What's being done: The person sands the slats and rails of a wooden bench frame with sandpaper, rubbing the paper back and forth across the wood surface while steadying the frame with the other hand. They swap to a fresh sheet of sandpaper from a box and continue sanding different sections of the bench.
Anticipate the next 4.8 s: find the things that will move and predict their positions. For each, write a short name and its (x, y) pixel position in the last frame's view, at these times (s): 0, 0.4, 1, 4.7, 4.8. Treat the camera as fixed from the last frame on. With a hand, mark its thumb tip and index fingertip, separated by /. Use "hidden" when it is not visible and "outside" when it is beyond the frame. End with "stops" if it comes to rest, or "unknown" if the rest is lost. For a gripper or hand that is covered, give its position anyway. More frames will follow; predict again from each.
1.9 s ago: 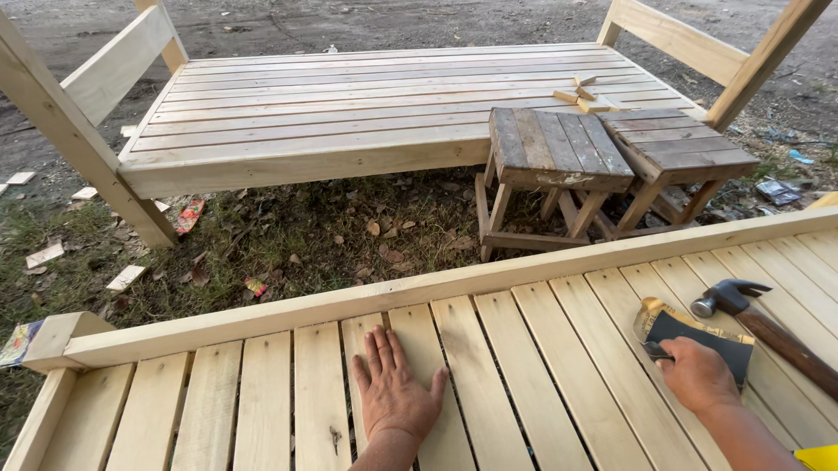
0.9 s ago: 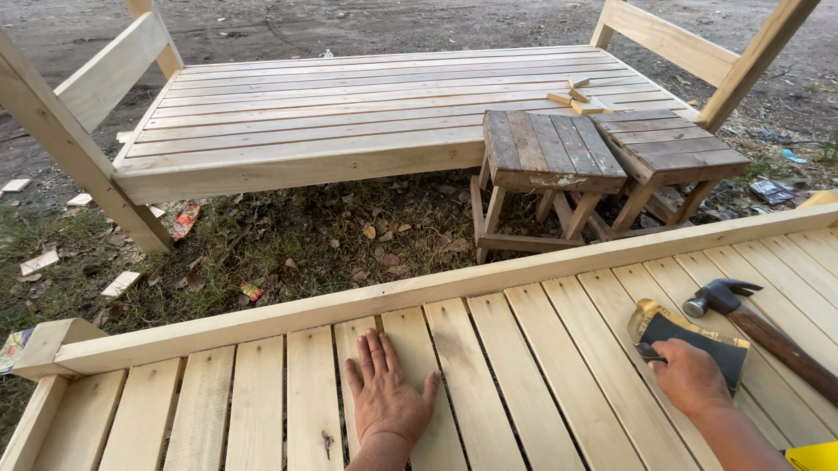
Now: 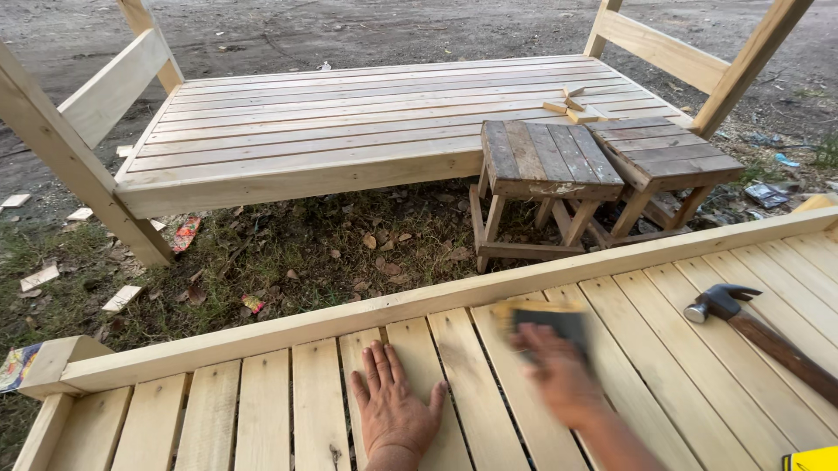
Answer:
black and tan sandpaper sheets: (545, 330) (589, 326) (489, 345) hidden (529, 452)
left hand: (443, 381)/(382, 345) (440, 380)/(378, 344) (425, 376)/(382, 343) (387, 420)/(391, 374) (390, 422)/(390, 374)
right hand: (526, 366)/(525, 331) (543, 319)/(551, 296) (460, 357)/(465, 323) unknown

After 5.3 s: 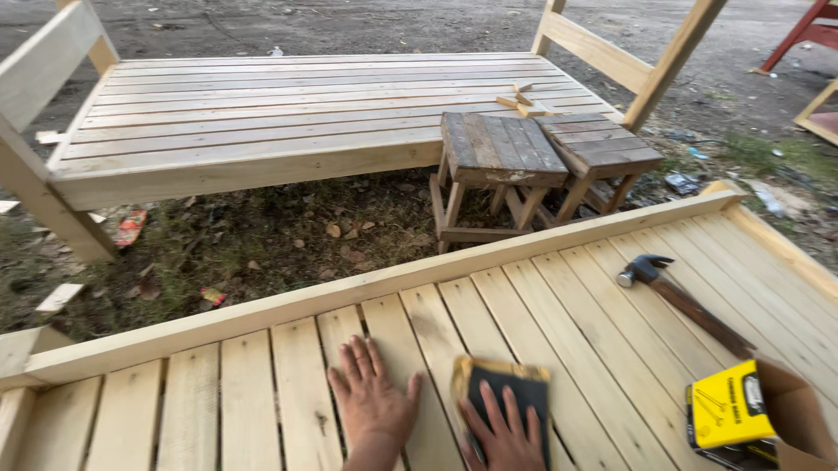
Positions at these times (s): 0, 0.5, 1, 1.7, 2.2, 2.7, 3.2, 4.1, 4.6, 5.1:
black and tan sandpaper sheets: (504, 408) (530, 430) (535, 429) (543, 395) (532, 391) (511, 393) (490, 402) (449, 357) (454, 355) (498, 372)
left hand: (412, 376)/(377, 338) (475, 383)/(461, 336) (476, 372)/(465, 332) (472, 369)/(455, 327) (469, 368)/(455, 328) (455, 359)/(450, 329) (440, 349)/(429, 319) (404, 347)/(402, 316) (403, 345)/(403, 318) (427, 364)/(412, 322)
right hand: (462, 442)/(466, 403) (490, 451)/(491, 413) (491, 454)/(495, 410) (501, 423)/(503, 384) (493, 422)/(504, 380) (479, 426)/(482, 385) (458, 442)/(460, 398) (417, 382)/(421, 347) (418, 390)/(421, 346) (463, 401)/(467, 362)

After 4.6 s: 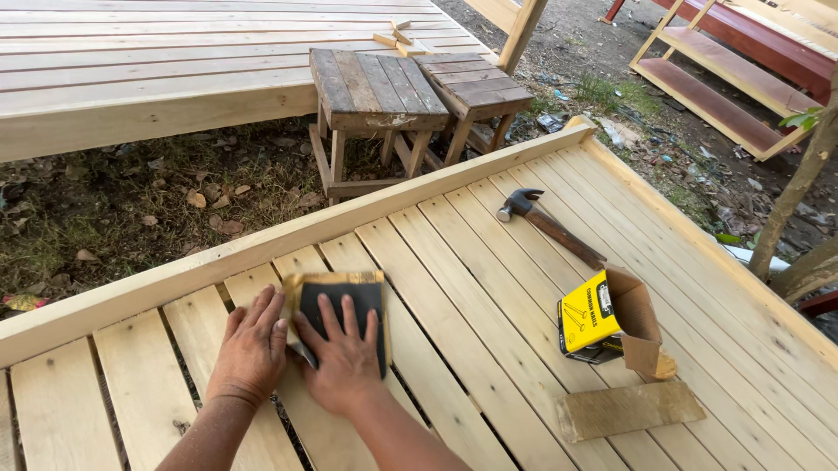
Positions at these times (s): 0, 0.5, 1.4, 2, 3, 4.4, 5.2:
black and tan sandpaper sheets: (339, 319) (389, 327) (429, 368) (451, 333) (451, 383) (426, 327) (383, 382)
left hand: (280, 320)/(277, 290) (311, 334)/(288, 292) (347, 342)/(298, 300) (343, 345)/(299, 302) (343, 343)/(295, 301) (337, 338)/(299, 300) (344, 310)/(349, 302)
right hand: (303, 365)/(301, 317) (355, 365)/(356, 323) (392, 403)/(392, 354) (414, 365)/(413, 323) (417, 417)/(416, 381) (413, 375)/(395, 346) (418, 353)/(381, 361)

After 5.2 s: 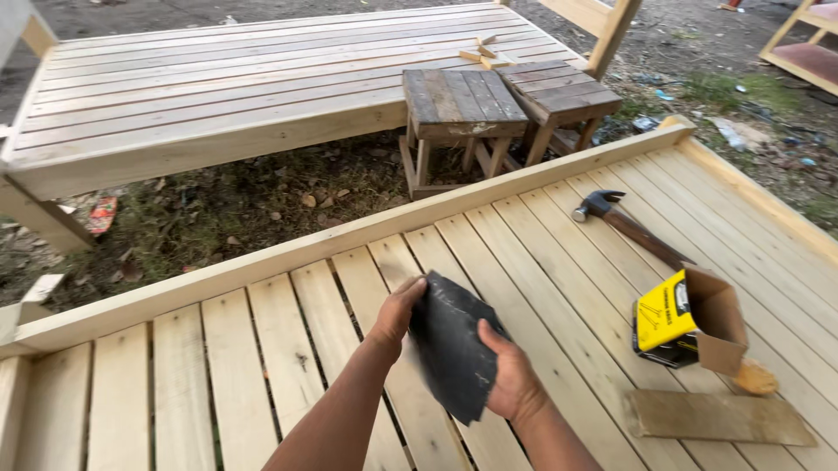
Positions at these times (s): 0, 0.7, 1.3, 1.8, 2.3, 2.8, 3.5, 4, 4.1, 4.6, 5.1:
black and tan sandpaper sheets: (453, 345) (495, 381) (467, 396) (444, 359) (425, 320) (444, 313) (547, 380) (556, 378) (554, 387) (518, 365) (504, 386)
left hand: (424, 282)/(428, 278) (394, 333)/(374, 297) (384, 329)/(370, 295) (371, 330)/(358, 295) (368, 329)/(360, 296) (366, 326)/(360, 295) (381, 329)/(360, 295) (414, 330)/(385, 291) (435, 326)/(395, 285) stops
right hand: (483, 323)/(452, 329) (496, 419)/(490, 371) (444, 425)/(440, 389) (429, 394)/(414, 361) (404, 355)/(395, 323) (425, 346)/(421, 314) (519, 403)/(515, 367) (532, 401)/(529, 365) (527, 420)/(524, 383) (488, 391)/(489, 352) (476, 412)/(474, 372)

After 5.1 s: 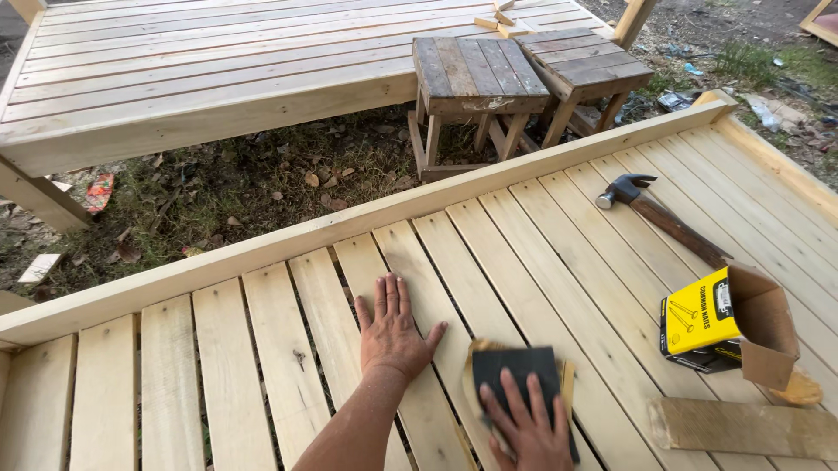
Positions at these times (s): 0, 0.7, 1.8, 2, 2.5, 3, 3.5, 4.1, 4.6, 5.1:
black and tan sandpaper sheets: (519, 392) (519, 359) (487, 340) (490, 364) (519, 358) (525, 312) (527, 297) (521, 373) (551, 377) (624, 365)
right hand: (488, 418)/(486, 376) (483, 391)/(486, 349) (456, 387)/(454, 341) (460, 394)/(459, 356) (486, 388)/(487, 346) (490, 331)/(500, 297) (528, 331)/(526, 325) (521, 404)/(516, 361) (515, 387)/(516, 351) (582, 387)/(591, 349)

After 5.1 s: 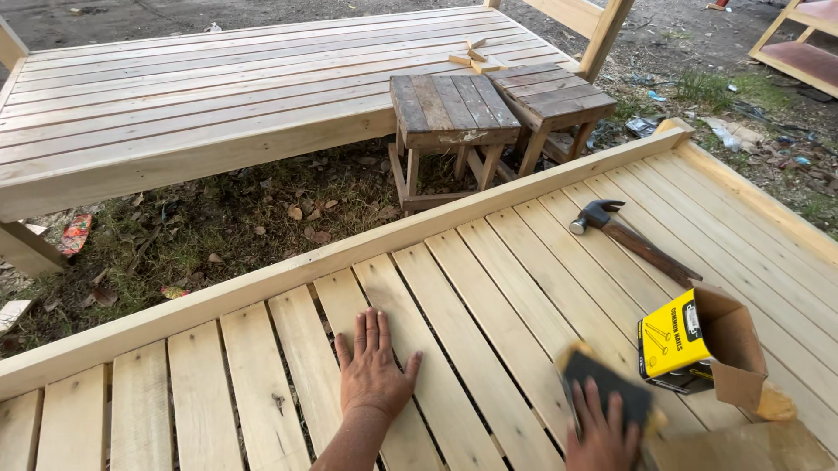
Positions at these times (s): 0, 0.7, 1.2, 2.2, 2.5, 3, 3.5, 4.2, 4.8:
black and tan sandpaper sheets: (608, 390) (629, 383) (563, 393) (689, 429) (592, 336) (524, 330) (485, 323) (458, 374) (464, 399)
yellow cardboard nail box: (700, 345) (718, 318) stops
flat brown rectangular strip: (740, 450) (794, 453) (792, 456) outside outside outside hidden hidden hidden
left hand: (418, 352)/(379, 312) (420, 351)/(381, 312) (420, 351)/(381, 312) (420, 351)/(381, 311) (421, 352)/(382, 313) (421, 352)/(381, 312) (411, 350)/(377, 312) (356, 354)/(325, 315) (355, 355)/(325, 317)
right hand: (568, 414)/(574, 375) (586, 399)/(599, 364) (527, 421)/(526, 382) (627, 409)/(645, 386) (548, 349)/(553, 319) (488, 364)/(486, 328) (454, 357)/(453, 325) (422, 410)/(420, 375) (433, 417)/(426, 390)

